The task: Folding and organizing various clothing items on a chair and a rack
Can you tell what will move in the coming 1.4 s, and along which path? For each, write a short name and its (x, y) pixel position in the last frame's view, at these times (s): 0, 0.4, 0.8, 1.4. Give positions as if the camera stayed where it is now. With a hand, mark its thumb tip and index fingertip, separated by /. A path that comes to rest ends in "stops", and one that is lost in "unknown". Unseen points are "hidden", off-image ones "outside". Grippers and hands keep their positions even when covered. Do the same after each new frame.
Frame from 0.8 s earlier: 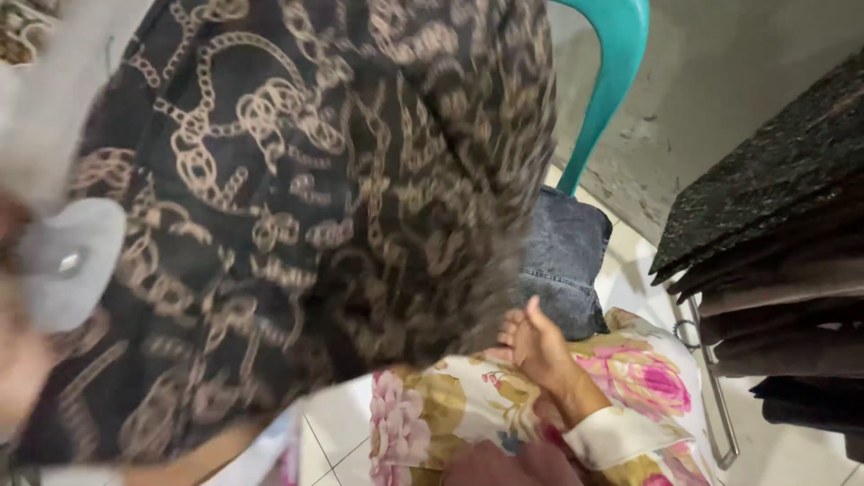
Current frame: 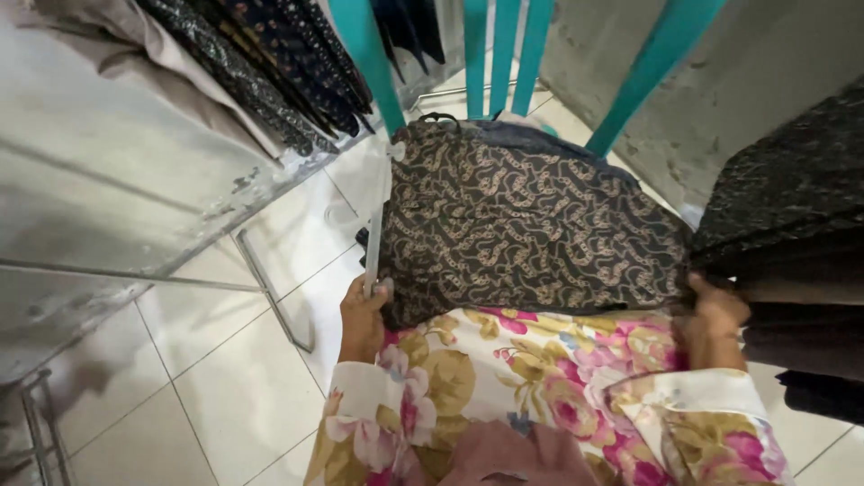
left hand: (387, 294)/(378, 275) (399, 324)/(378, 308) (438, 311)/(447, 277) (453, 284)/(443, 259)
right hand: (695, 277)/(705, 284) (648, 308)/(675, 268) (598, 319)/(589, 256) (615, 270)/(624, 235)

